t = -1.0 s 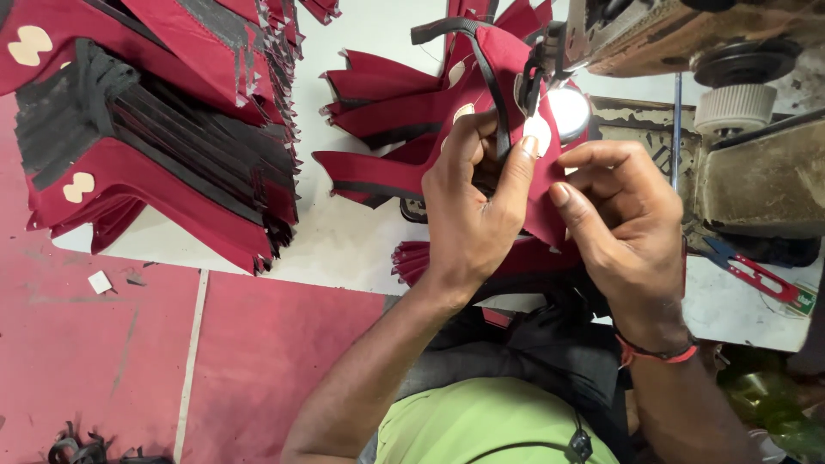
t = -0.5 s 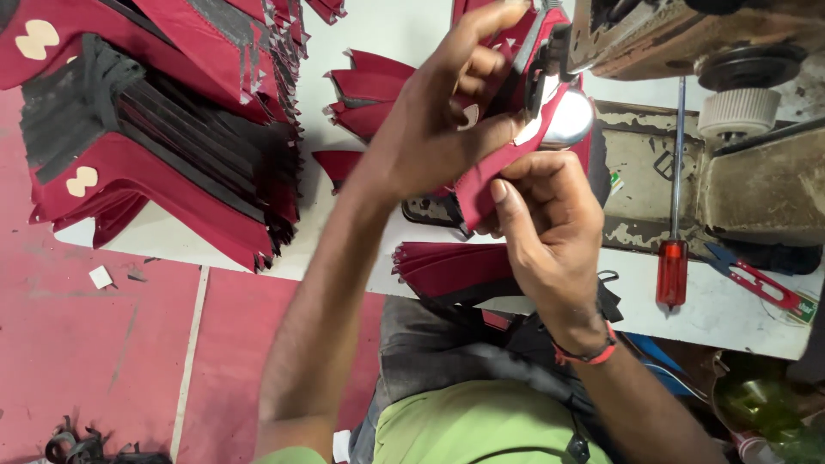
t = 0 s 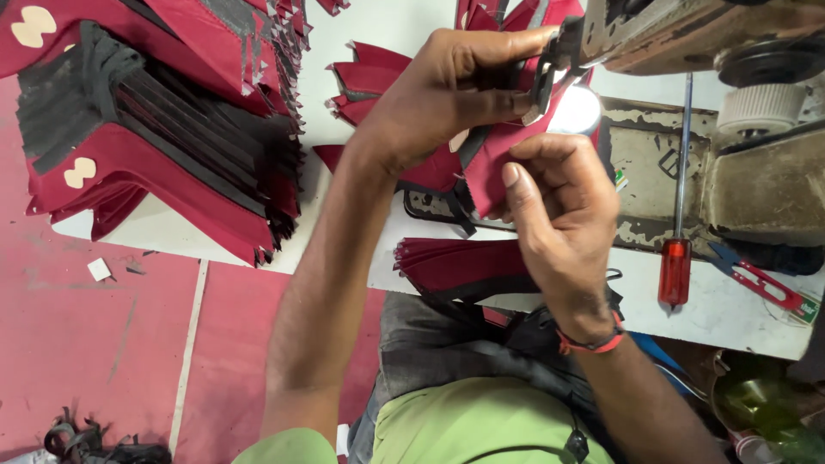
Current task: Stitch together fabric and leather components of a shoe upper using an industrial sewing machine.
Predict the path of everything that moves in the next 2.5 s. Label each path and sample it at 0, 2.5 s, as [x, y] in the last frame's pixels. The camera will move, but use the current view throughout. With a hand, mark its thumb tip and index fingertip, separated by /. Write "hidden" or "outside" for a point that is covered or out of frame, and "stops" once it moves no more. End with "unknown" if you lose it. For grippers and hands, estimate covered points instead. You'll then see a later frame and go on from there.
maroon shoe upper with cream patches: [513, 129] [570, 117]
left hand: [525, 115]/[558, 33] outside/[567, 21]
right hand: [509, 175]/[516, 158] [779, 115]/[808, 70]

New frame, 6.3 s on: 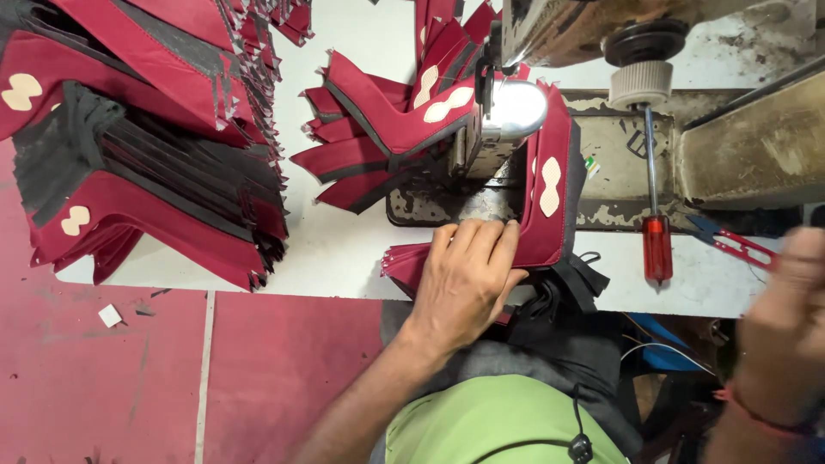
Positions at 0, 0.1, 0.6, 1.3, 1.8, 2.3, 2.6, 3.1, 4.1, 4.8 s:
maroon shoe upper with cream patches: [541, 238] [542, 241] [474, 296] [446, 171] [425, 162] [419, 153] [411, 147] [431, 152] [417, 136] [461, 137]
left hand: [523, 271]/[515, 221] [521, 272]/[516, 225] [503, 336]/[461, 299] [460, 133]/[461, 83] [454, 114]/[460, 74] [445, 143]/[456, 66] [427, 148]/[442, 92] [455, 141]/[450, 90] [454, 115]/[485, 45] [467, 123]/[448, 43]

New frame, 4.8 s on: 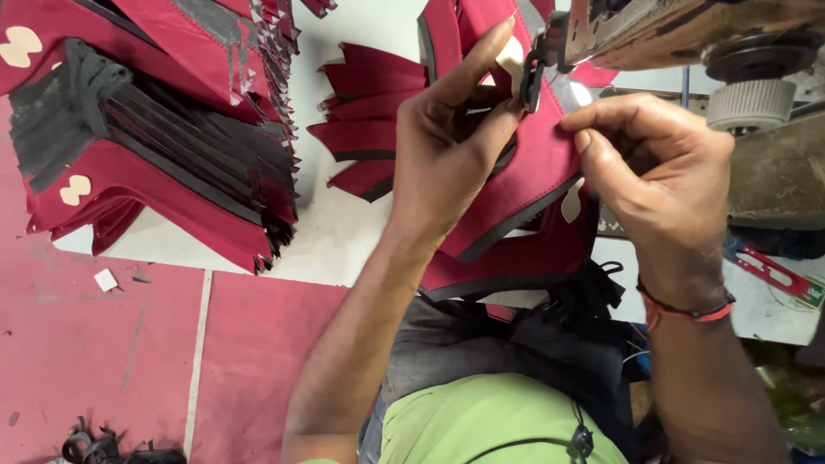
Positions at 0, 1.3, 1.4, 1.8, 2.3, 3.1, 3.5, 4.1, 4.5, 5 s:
maroon shoe upper with cream patches: [531, 142] [538, 101] [531, 104] [510, 114] [506, 107] [504, 126] [497, 128] [506, 88] [508, 87] [508, 133]
left hand: [516, 120]/[509, 30] [504, 114]/[492, 125] [499, 118]/[494, 121] [498, 122]/[497, 120] [512, 131]/[503, 128] [510, 118]/[526, 8] [514, 108]/[532, 32] [505, 113]/[495, 32] [503, 110]/[489, 29] outside/[520, 20]
right hand: [580, 141]/[570, 124] [555, 198]/[567, 145] [543, 195]/[556, 138] [541, 180]/[553, 126] [532, 203]/[549, 149] [481, 188]/[490, 157] [505, 186]/[506, 153] [570, 160]/[560, 137] [587, 172]/[572, 141] [723, 142]/[745, 129]

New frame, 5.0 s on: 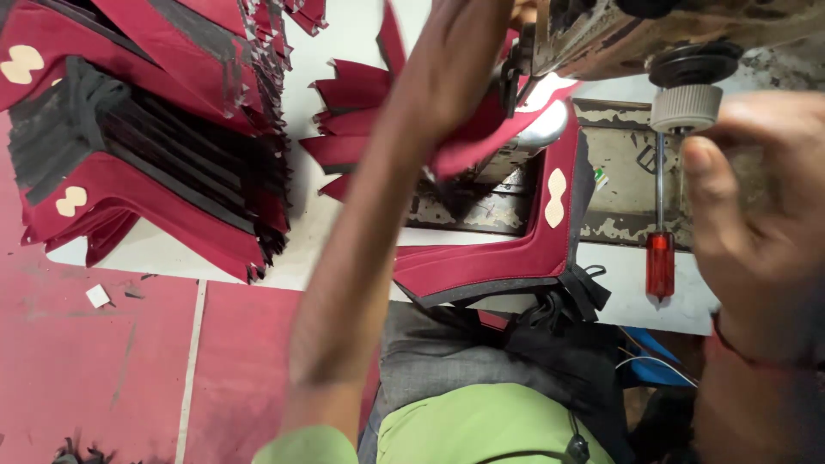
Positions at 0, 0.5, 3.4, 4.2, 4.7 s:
maroon shoe upper with cream patches: [496, 131] [498, 160] [447, 107] stops
shiny rounded metal bobbin cover: [544, 122] hidden [545, 102] [588, 119] [588, 119]
left hand: outside/[503, 27] [493, 122]/[482, 84] [549, 161]/[517, 15] [531, 149]/[533, 83] [532, 151]/[545, 70]
right hand: [691, 133]/[710, 120] [513, 215]/[510, 185] [779, 240]/[797, 197] [565, 289]/[580, 247] [587, 281]/[585, 254]

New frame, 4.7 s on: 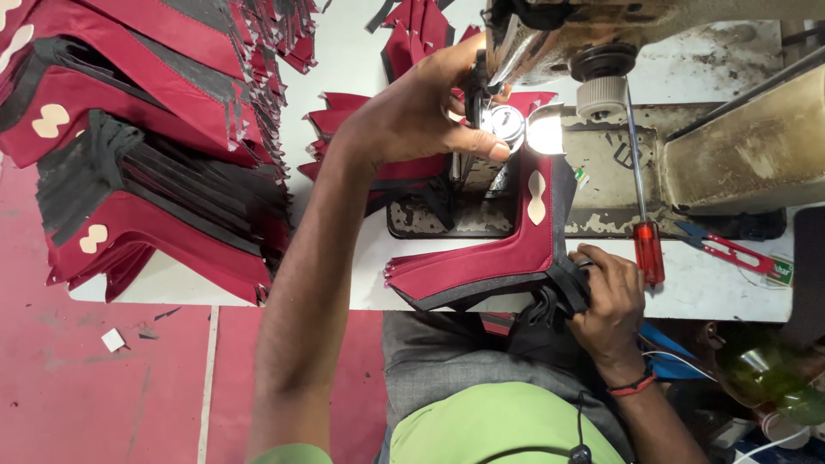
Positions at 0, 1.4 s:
right hand: [579, 283]/[573, 257] [505, 126]/[515, 106]

